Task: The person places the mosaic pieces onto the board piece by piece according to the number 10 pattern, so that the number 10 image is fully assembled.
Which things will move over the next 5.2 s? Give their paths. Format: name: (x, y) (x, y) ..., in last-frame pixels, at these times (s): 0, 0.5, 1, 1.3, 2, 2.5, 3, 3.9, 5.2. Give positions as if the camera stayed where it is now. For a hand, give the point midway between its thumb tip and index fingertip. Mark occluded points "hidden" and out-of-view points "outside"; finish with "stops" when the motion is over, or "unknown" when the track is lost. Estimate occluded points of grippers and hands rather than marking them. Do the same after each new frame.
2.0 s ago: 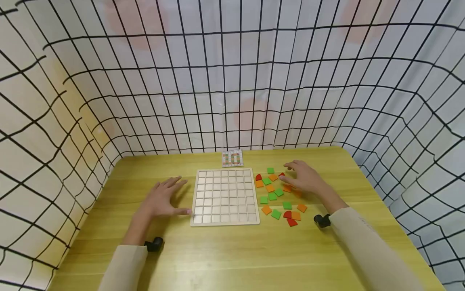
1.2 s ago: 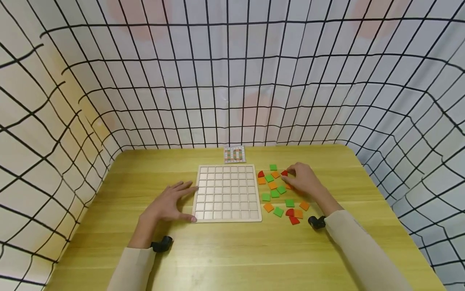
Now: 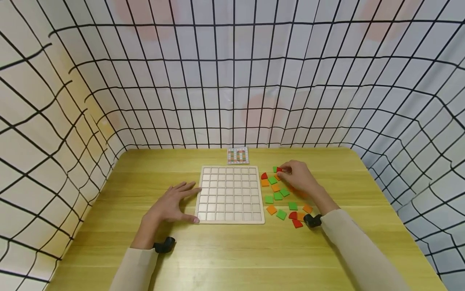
red quarter-circle mosaic piece: (280, 170) (255, 172) (245, 175) stops
orange square mosaic piece: (280, 176) (280, 176) (280, 176) (280, 176) (280, 176) (280, 176) (280, 176) (280, 176) (250, 175)
right hand: (280, 172) (257, 174) (246, 177) (246, 176) (247, 177) (264, 170) (282, 174) (286, 177) (255, 176)

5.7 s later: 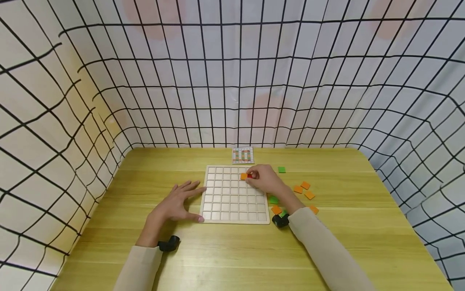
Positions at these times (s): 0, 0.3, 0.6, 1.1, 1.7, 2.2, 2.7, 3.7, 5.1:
right hand: (249, 177) (247, 177) (247, 177) (258, 175) (276, 178) (274, 174) stops

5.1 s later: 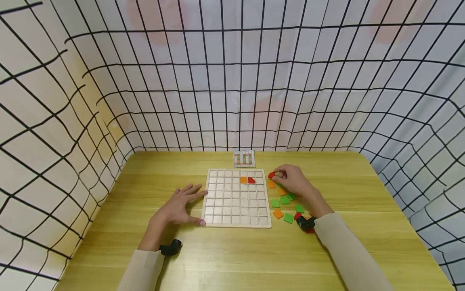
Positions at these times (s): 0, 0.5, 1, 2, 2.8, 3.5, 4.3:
red quarter-circle mosaic piece: (272, 175) (249, 175) (236, 180) stops
right hand: (275, 176) (253, 177) (240, 179) (251, 176) (287, 172) stops

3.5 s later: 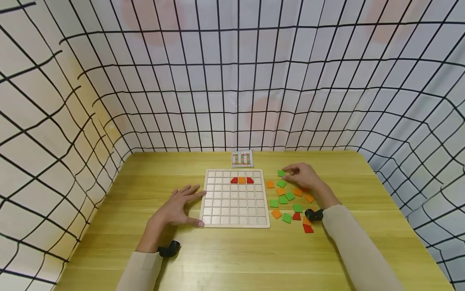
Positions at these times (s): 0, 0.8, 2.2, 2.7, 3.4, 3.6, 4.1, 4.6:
green square mosaic piece: (281, 173) (282, 173) (250, 186) stops
right hand: (285, 174) (285, 174) (255, 187) (255, 188) (277, 182) (283, 182) (290, 182) (291, 183)

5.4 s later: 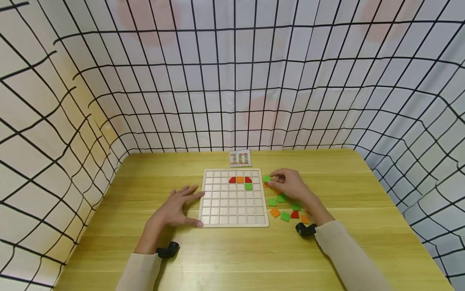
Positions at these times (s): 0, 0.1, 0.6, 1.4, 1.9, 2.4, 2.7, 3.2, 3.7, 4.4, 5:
green square mosaic piece: (267, 179) (262, 180) (240, 184) (233, 186) stops
orange square mosaic piece: (304, 186) (304, 186) (304, 186) (304, 186) (304, 186) (304, 186) (304, 186) (304, 186) (304, 186) (304, 186) (293, 181)
right hand: (272, 180) (267, 181) (245, 185) (238, 186) (238, 186) (257, 185) (274, 184) (300, 186) (308, 187) (309, 187) (296, 183)

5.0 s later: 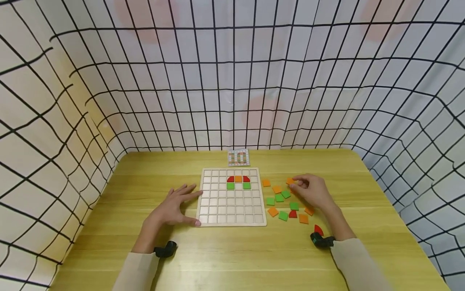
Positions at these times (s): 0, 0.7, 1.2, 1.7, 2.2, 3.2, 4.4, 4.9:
orange square mosaic piece: (291, 181) (253, 189) (247, 193) stops
orange square mosaic piece: (306, 195) (306, 195) (306, 195) (306, 195) (306, 195) hidden (307, 193) (292, 187)
right hand: (294, 182) (257, 190) (252, 192) (252, 193) (261, 187) (301, 188) (310, 194) (294, 188)

